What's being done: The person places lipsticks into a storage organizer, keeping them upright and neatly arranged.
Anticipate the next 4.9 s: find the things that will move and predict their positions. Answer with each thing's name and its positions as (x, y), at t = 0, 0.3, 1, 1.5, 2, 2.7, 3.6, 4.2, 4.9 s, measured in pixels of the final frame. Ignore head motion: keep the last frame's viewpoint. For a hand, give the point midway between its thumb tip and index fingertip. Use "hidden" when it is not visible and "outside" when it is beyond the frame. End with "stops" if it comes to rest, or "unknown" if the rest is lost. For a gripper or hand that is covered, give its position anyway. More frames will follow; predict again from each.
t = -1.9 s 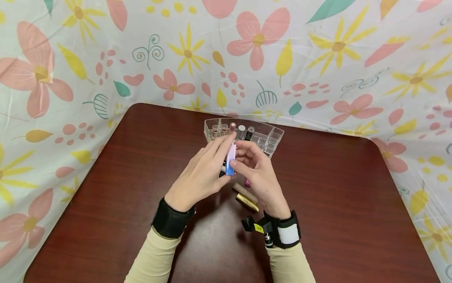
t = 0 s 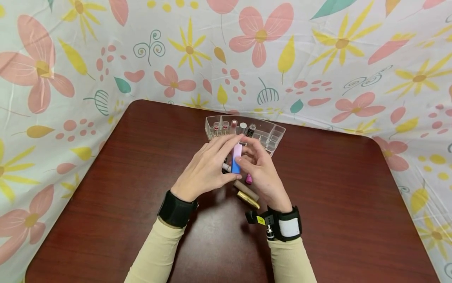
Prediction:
pink and blue gradient lipstick: (237, 158) (235, 161) (237, 165) (263, 128) (260, 129) (258, 135) stops
left hand: (249, 158) (246, 160) (245, 163) (238, 164) (238, 165) (237, 166) (236, 165) (235, 168) (231, 162)
right hand: (245, 148) (241, 151) (242, 154) (271, 121) (267, 123) (265, 129) (261, 132) stops

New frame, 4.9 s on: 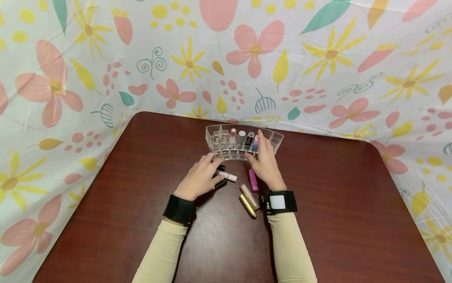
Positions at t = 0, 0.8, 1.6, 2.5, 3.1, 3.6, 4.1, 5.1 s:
black lipstick with gold band: (219, 167) (216, 168) (218, 173) (255, 160) (264, 148) (260, 152) (255, 154) (252, 158)
left hand: (231, 169) (217, 168) (219, 169) (243, 155) (252, 155) stops
right hand: (260, 142) (261, 141) (252, 158) (260, 157) (267, 158) (264, 159) (264, 163) (259, 163)

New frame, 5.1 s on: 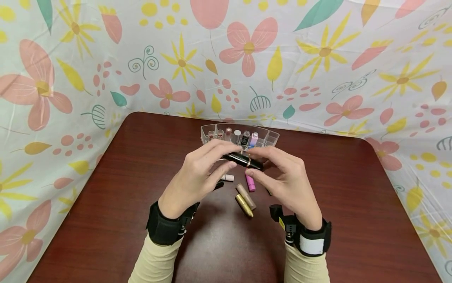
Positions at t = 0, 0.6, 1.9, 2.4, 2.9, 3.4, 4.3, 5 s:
black lipstick with gold band: (244, 160) (246, 156) (269, 136) (262, 139) stops
green lip balm tube: (268, 186) (268, 186) (268, 186) (268, 172) (269, 168) stops
left hand: (245, 157) (252, 155) (234, 163) (233, 166) (233, 166) (233, 165) (221, 151) (249, 185)
right hand: (253, 164) (251, 150) (276, 130) (267, 136) (267, 139) (274, 138) (294, 154) (259, 193)

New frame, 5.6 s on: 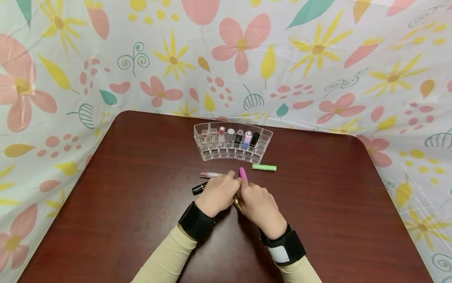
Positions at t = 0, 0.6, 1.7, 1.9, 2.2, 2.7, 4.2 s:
beige lipstick tube: (239, 194) (239, 193) (244, 161) (244, 162) (243, 162) (245, 163) (245, 156)
left hand: (242, 189) (240, 188) (237, 159) (240, 161) (240, 161) (241, 163) (250, 162)
right hand: (247, 194) (248, 195) (257, 164) (256, 164) (254, 164) (255, 165) (261, 145)

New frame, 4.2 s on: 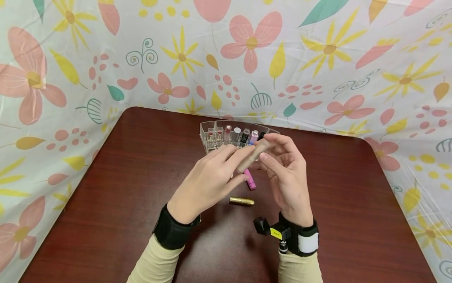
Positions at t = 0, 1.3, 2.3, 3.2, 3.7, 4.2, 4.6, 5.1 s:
beige lipstick tube: (253, 156) (240, 162) (275, 146) (270, 143) stops
left hand: (258, 161) (257, 163) (239, 166) (238, 168) (238, 168) (238, 169) (238, 165) (228, 157)
right hand: (270, 145) (247, 155) (283, 141) (279, 139) (280, 140) (284, 142) (286, 143) (291, 142)

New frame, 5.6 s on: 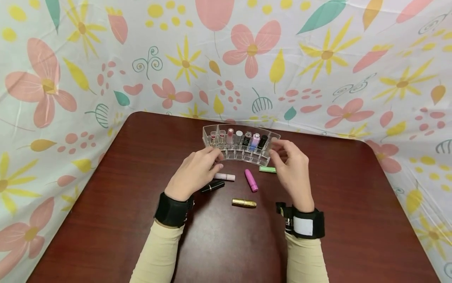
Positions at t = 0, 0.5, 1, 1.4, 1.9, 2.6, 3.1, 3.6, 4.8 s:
white and pale pink lip gloss: (222, 176) (221, 177) (220, 176) (220, 175) (221, 171) (240, 158) (245, 159) (257, 162) (228, 156)
left hand: (229, 163) (220, 175) (221, 174) (222, 174) (222, 170) (241, 159) (245, 162) (252, 169) (236, 140)
right hand: (276, 147) (230, 177) (230, 177) (232, 177) (234, 171) (255, 160) (256, 162) (264, 168) (237, 160)

